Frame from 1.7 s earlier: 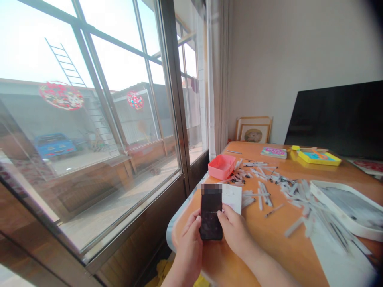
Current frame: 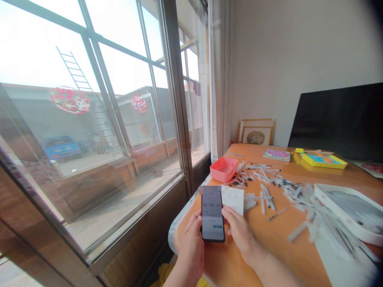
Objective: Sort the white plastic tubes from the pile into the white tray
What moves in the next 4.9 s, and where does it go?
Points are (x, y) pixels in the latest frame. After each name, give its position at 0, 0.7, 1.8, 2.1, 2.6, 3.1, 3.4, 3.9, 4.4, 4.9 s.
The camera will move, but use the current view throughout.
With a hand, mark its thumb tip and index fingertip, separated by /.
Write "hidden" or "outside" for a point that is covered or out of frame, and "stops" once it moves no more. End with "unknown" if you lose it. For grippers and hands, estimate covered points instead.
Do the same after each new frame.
right hand: (223, 210)/(215, 206) (226, 208)/(218, 205) (226, 213)/(217, 216) (225, 213)/(217, 217) (225, 213)/(219, 221) (225, 213)/(223, 223) (224, 214)/(225, 222) (223, 217)/(218, 217) (219, 222)/(217, 217) (217, 223)/(217, 218)

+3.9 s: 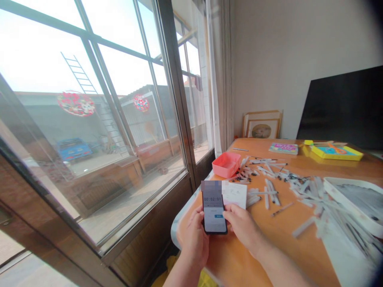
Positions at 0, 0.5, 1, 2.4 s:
right hand: (223, 212)/(219, 213) (219, 217)/(218, 213) stops

